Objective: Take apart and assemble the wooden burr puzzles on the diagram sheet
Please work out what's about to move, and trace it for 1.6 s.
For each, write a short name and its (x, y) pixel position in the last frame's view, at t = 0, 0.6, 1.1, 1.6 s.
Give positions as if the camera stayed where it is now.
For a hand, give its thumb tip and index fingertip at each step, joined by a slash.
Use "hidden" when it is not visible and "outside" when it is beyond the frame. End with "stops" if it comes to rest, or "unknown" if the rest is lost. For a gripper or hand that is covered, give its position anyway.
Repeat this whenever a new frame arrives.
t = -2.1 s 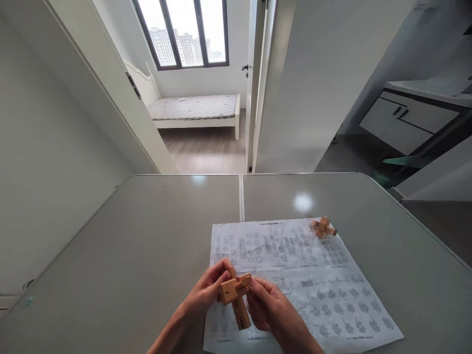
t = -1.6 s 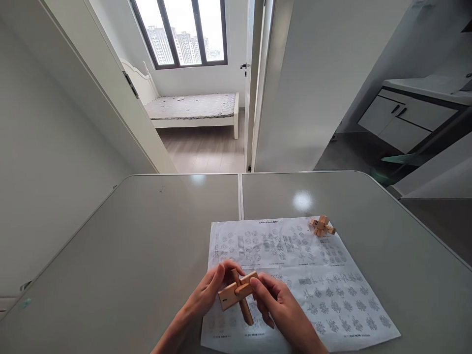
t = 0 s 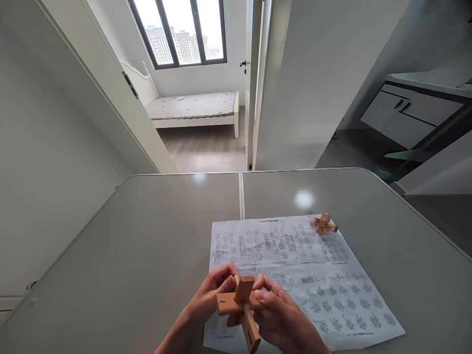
brown flat-plank wooden burr puzzle: (243, 305) (246, 318) (326, 259) (341, 251)
left hand: (232, 279)/(234, 290) (230, 278)/(238, 289) (231, 266)/(238, 270) (232, 269)/(236, 269)
right hand: (259, 293)/(259, 298) (269, 302)/(266, 306) (341, 262)/(338, 265) (354, 253)/(349, 257)

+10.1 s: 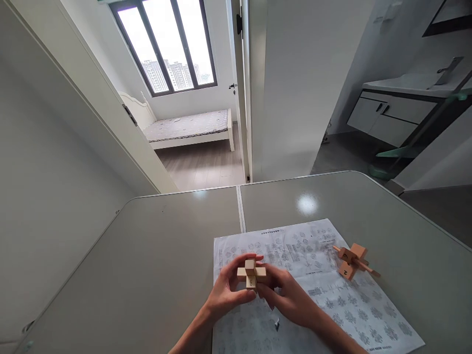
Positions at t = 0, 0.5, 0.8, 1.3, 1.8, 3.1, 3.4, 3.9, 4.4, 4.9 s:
small pale wooden burr puzzle: (251, 273) (257, 264) (248, 267) (256, 279) (258, 288) (258, 291) (257, 285) (257, 286) (257, 285) (258, 279)
left hand: (253, 296)/(256, 257) (256, 287)/(257, 251) (259, 282)/(249, 245) (260, 291)/(261, 266) (266, 306)/(263, 273) (263, 309)/(259, 276) (258, 292)/(263, 269) (266, 305)/(263, 272) (265, 306)/(263, 272) (263, 292)/(257, 266)
right hand: (255, 283)/(256, 288) (262, 278)/(266, 281) (259, 287)/(259, 281) (262, 279)/(267, 283) (263, 283)/(275, 296) (260, 285)/(279, 297) (262, 275)/(277, 293) (263, 274)/(277, 292) (263, 273)/(276, 291) (263, 274)/(257, 272)

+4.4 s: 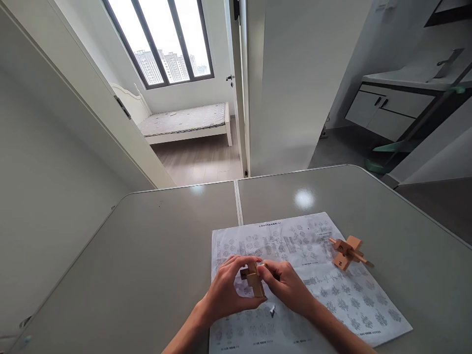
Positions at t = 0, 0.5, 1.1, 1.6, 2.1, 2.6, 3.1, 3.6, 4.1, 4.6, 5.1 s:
small pale wooden burr puzzle: (253, 278) (254, 272) (258, 279) (258, 279) (259, 268) (263, 264) (264, 258) (254, 263) (247, 266) (248, 265) (254, 264)
pale notched wooden stick: hidden hidden hidden hidden (243, 266) (223, 242) (218, 241) (212, 241) stops
left hand: (260, 298)/(259, 265) (259, 284)/(253, 260) (272, 303)/(261, 261) (254, 275)/(263, 261) (244, 261)/(252, 259) (227, 245)/(228, 237) (219, 240)/(221, 233) (251, 267)/(249, 273) (242, 268)/(245, 277) (244, 271)/(248, 280) (249, 272)/(247, 278)
right hand: (258, 267)/(272, 283) (259, 267)/(253, 265) (261, 282)/(247, 258) (261, 263)/(246, 259) (261, 257)/(250, 258) (266, 250)/(257, 256) (261, 267)/(254, 248) (256, 280)/(247, 252) (251, 284)/(249, 291) (254, 278)/(260, 295) (260, 272)/(271, 295)

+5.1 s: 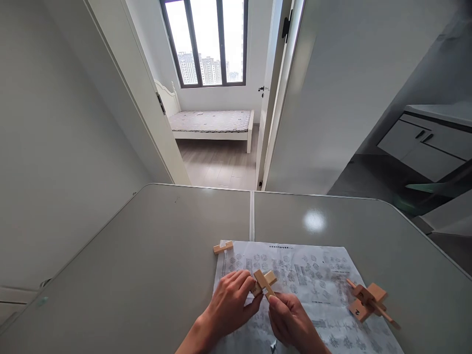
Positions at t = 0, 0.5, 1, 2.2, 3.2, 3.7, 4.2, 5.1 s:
small pale wooden burr puzzle: (264, 283) (268, 281) (252, 269) (223, 252) stops
pale notched wooden stick: hidden hidden (279, 276) (231, 262) (227, 257) stops
brown flat-plank wooden burr puzzle: (368, 302) (368, 302) (368, 302) (368, 302) (368, 302) (368, 302) (331, 297) (257, 286)
left hand: (257, 290)/(254, 296) (261, 285)/(260, 284) (249, 275)/(244, 280) (220, 261)/(214, 269) (221, 264)/(210, 275) (224, 273)/(214, 288) (223, 272)/(215, 286) (264, 327)/(254, 264)
right hand: (270, 294)/(276, 321) (273, 292)/(294, 340) (281, 287)/(288, 322) (225, 270)/(232, 279) unknown

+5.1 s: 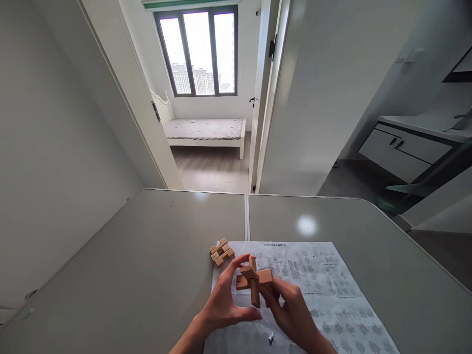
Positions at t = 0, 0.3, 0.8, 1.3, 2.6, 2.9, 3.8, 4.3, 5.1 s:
brown flat-plank wooden burr puzzle: (254, 280) (253, 281) (252, 283) (258, 290) (259, 291) (259, 293) (258, 290) (258, 292) (259, 295)
left hand: (261, 316)/(250, 260) (263, 316)/(254, 266) (259, 314)/(251, 268) (261, 320)/(256, 270) (259, 319)/(253, 268) stops
right hand: (260, 287)/(263, 303) (259, 288)/(262, 302) (263, 282)/(259, 280) (267, 279)/(264, 296) (272, 269)/(272, 274) (274, 271)/(274, 262) (274, 280)/(270, 272) (269, 282)/(266, 282) (269, 281)/(267, 280)

